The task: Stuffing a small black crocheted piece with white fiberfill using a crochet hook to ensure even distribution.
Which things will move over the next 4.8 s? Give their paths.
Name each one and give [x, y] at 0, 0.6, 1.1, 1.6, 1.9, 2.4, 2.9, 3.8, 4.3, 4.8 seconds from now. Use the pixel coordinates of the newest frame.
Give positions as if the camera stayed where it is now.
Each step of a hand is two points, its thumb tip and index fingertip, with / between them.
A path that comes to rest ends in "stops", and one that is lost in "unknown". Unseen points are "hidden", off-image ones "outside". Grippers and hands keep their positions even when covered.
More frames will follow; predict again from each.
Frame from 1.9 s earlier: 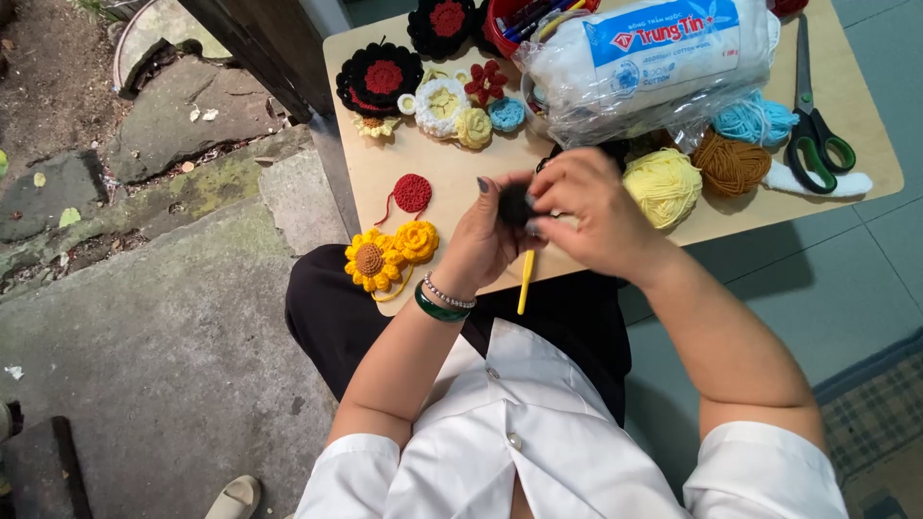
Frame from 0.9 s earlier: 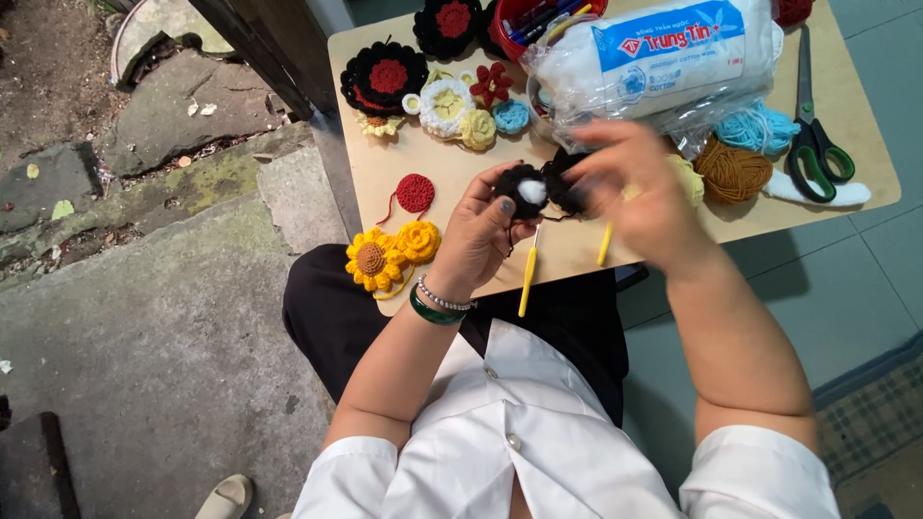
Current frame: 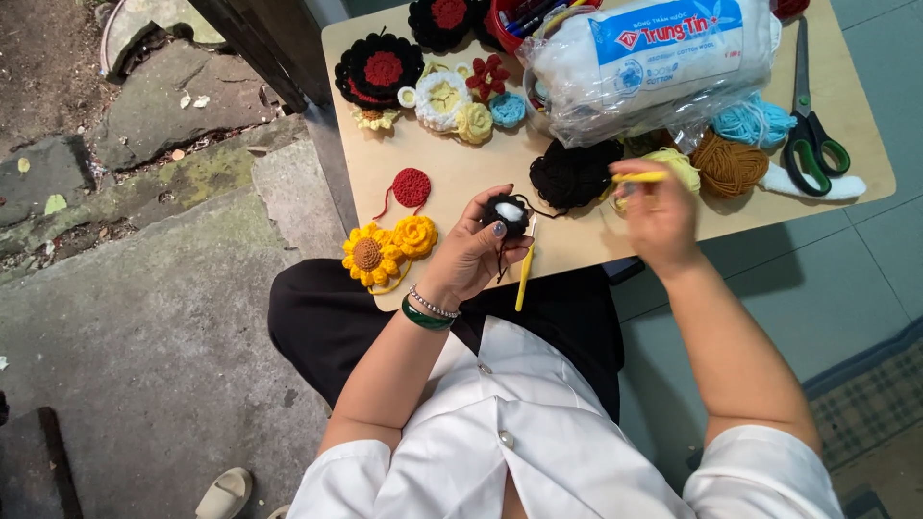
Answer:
small black crocheted piece with white stuffing: [506, 215] [519, 219] [509, 243] [515, 256] [525, 263] [523, 258] [515, 251] [505, 251] stops
yellow-handled crochet hook: [645, 176] [567, 321] [651, 283] [583, 293] [575, 293] [580, 285] [670, 262] [564, 284] [572, 268] [541, 259]
left hand: [504, 226]/[507, 187] [502, 218]/[512, 188] [483, 213]/[519, 209] [502, 221]/[534, 222] [520, 229]/[545, 234] [513, 220]/[539, 228] [499, 213]/[533, 220] [490, 217]/[511, 225] [489, 216]/[516, 225] [488, 212]/[515, 217]
right hand: [635, 180]/[619, 169] [557, 331]/[568, 290] [652, 320]/[628, 308] [580, 291]/[562, 286] [562, 284]/[546, 277] [572, 280]/[553, 275] [651, 265]/[633, 251] [550, 278]/[534, 270] [564, 271]/[553, 259] [519, 267]/[528, 259]

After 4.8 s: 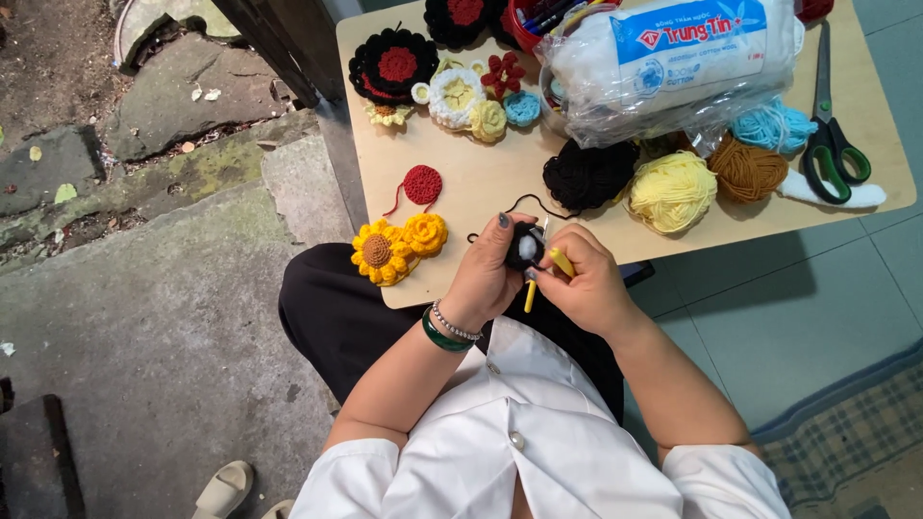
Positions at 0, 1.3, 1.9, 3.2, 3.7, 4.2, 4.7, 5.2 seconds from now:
small black crocheted piece with white stuffing: [525, 247] [521, 255] [522, 264] [520, 251] [530, 256] [527, 257] [528, 257] [541, 263]
yellow-handled crochet hook: [557, 261] [576, 279] [588, 272] [587, 277] [583, 276] [593, 274] [596, 277] [609, 275]
left hand: [505, 212]/[531, 217] [503, 224]/[528, 225] [506, 223]/[549, 240] [495, 219]/[534, 223] [504, 221]/[548, 228] [502, 217]/[545, 229] [503, 217]/[549, 230] [523, 229]/[560, 235]
right hand: [533, 269]/[543, 261] [554, 268]/[550, 262] [581, 268]/[576, 262] [580, 279]/[571, 270] [575, 276]/[569, 273] [585, 276]/[579, 271] [591, 278]/[583, 271] [601, 277]/[592, 270]

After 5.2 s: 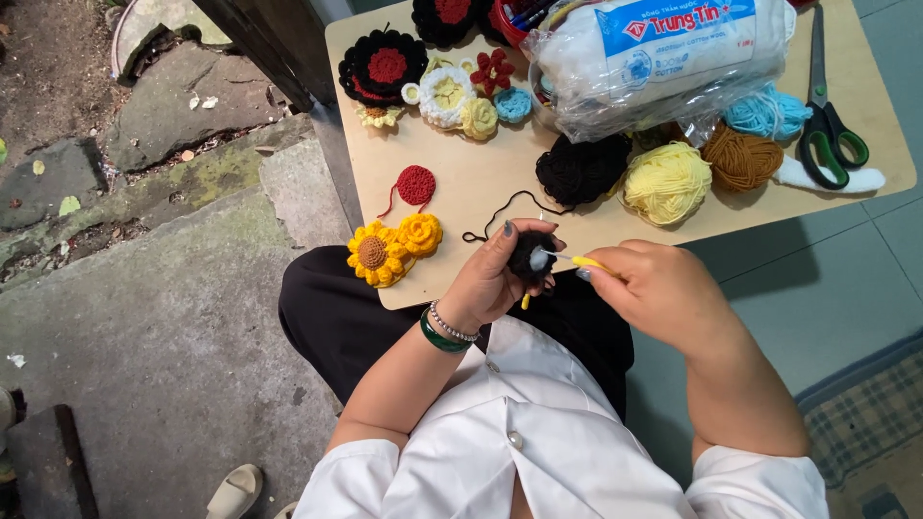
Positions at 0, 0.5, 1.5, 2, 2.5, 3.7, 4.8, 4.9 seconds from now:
small black crocheted piece with white stuffing: [532, 257] [522, 254] [479, 210] [490, 223] [494, 220] [476, 255] [498, 259] [501, 260]
yellow-handled crochet hook: [597, 265] [614, 257] [507, 208] stops
yellow-handled crochet hook: [526, 300] [526, 300] [526, 300] [526, 300] [526, 300] [561, 234] [530, 310] [525, 311]
left hand: [512, 223]/[550, 227] [500, 216]/[540, 224] [484, 229]/[467, 187] [492, 241]/[487, 223] [487, 236]/[479, 227] [465, 266]/[452, 259] [495, 268]/[492, 260] [498, 268]/[495, 261]
right hand: [593, 268]/[584, 262] [618, 260]/[602, 247] [527, 220]/[515, 214] [502, 248]/[515, 224] [494, 256]/[516, 232] [578, 246]/[581, 208] [535, 273]/[548, 272] [535, 271]/[546, 271]

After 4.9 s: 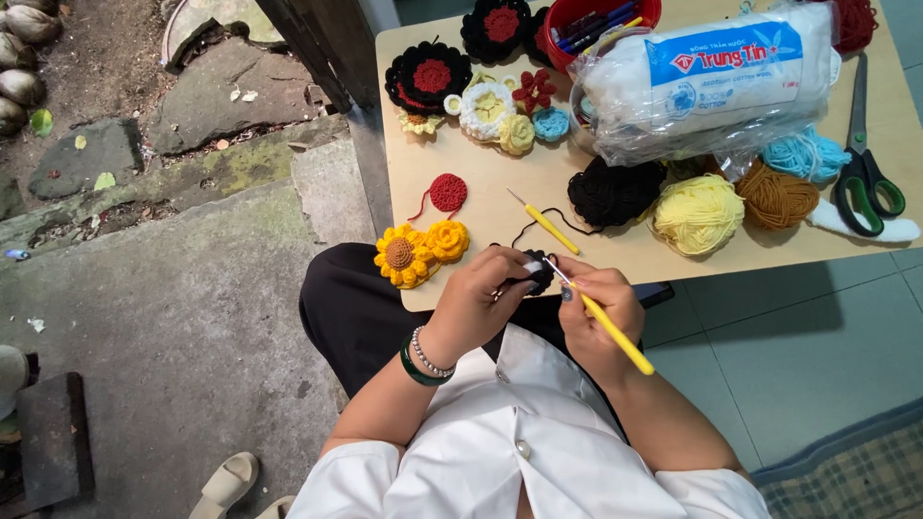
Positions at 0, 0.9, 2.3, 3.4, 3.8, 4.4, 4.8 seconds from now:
small black crocheted piece with white stuffing: [534, 272] [534, 274] [548, 284] [541, 285] [552, 275] [565, 264] [575, 264]
yellow-handled crochet hook: [598, 314] [597, 319] [642, 344] [620, 303] [635, 290] [651, 310] [659, 291]
left hand: [530, 281]/[528, 273] [511, 268]/[520, 276] [557, 312]/[555, 287] [551, 312]/[546, 282] [533, 291]/[511, 259] [544, 295]/[551, 291] [525, 302]/[533, 303]
right hand: [567, 287]/[578, 288] [562, 288]/[570, 287] [580, 312]/[575, 298] [586, 298]/[580, 290] [596, 283]/[589, 270] [595, 290]/[595, 280] [622, 279]/[615, 267]

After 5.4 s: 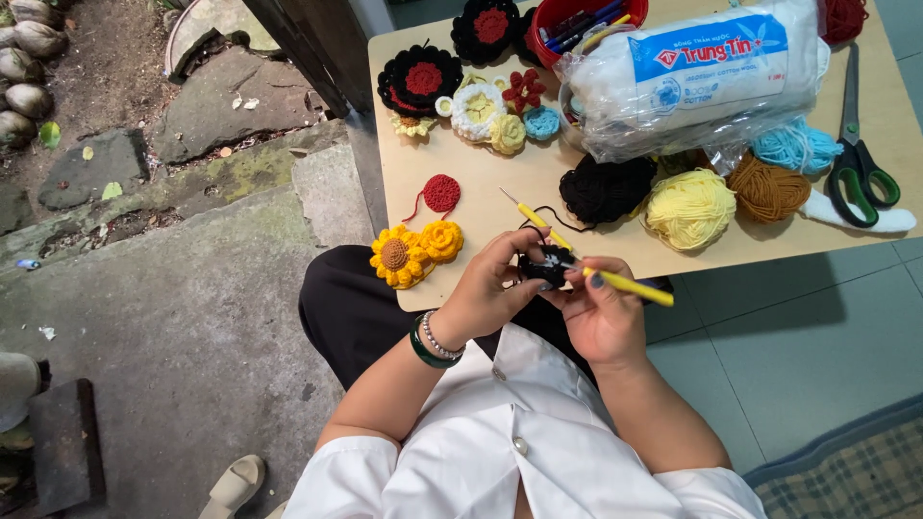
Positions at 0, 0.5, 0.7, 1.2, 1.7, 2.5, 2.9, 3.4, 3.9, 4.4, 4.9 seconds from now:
small black crocheted piece with white stuffing: [547, 267] [537, 277] [538, 277] [532, 276] [531, 275] [531, 274] [537, 278] stops
yellow-handled crochet hook: [611, 280] [597, 316] [609, 295] [621, 277] [620, 285] [596, 344] [599, 333] [616, 289] [629, 295] [609, 327] [602, 334]
left hand: [546, 283]/[543, 234] [538, 299]/[539, 227] [532, 300]/[527, 216] [527, 299]/[526, 219] [526, 297]/[526, 222] [526, 296]/[522, 222] [533, 300]/[529, 223] [533, 303]/[535, 225] [533, 310]/[543, 236] [532, 304]/[540, 234] [537, 300]/[546, 236]
right hand: [597, 277]/[592, 264] [553, 304]/[555, 291] [572, 290]/[570, 284] [584, 280]/[583, 277] [574, 289]/[571, 279] [554, 317]/[554, 301] [565, 311]/[562, 301] [585, 290]/[591, 283] [575, 296]/[589, 291] [562, 305]/[569, 302] [559, 307]/[563, 304]

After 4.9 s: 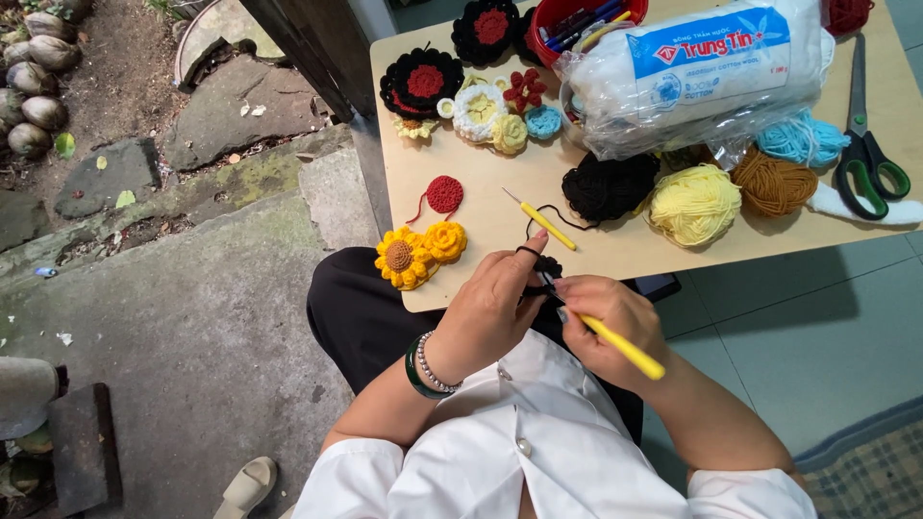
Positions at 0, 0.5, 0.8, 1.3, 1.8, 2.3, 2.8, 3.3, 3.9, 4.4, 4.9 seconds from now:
small black crocheted piece with white stuffing: [542, 278] [542, 278] [550, 282] [544, 287] [544, 288] [542, 289] [542, 288] [543, 287] [544, 284] [538, 280] [523, 271]
yellow-handled crochet hook: [603, 330] [607, 339] [615, 326] [622, 286] [638, 291] [637, 291] [636, 297] [631, 310] [607, 365] [585, 361] [564, 337]
left hand: [538, 298]/[545, 233] [540, 300]/[537, 230] [547, 306]/[545, 237] [539, 310]/[549, 235] [540, 312]/[556, 242] [541, 309]/[556, 239] [540, 309]/[555, 240] [540, 308]/[552, 242] [540, 308]/[549, 242] [538, 300]/[540, 237] [518, 289]/[518, 234]
right hand: [559, 304]/[563, 302] [571, 319]/[581, 317] [585, 310]/[588, 306] [594, 291]/[601, 285] [590, 294]/[603, 290] [588, 295]/[602, 291] [585, 297]/[598, 292] [577, 302]/[594, 299] [565, 326]/[571, 324] [552, 327]/[556, 323] [540, 325]/[543, 311]

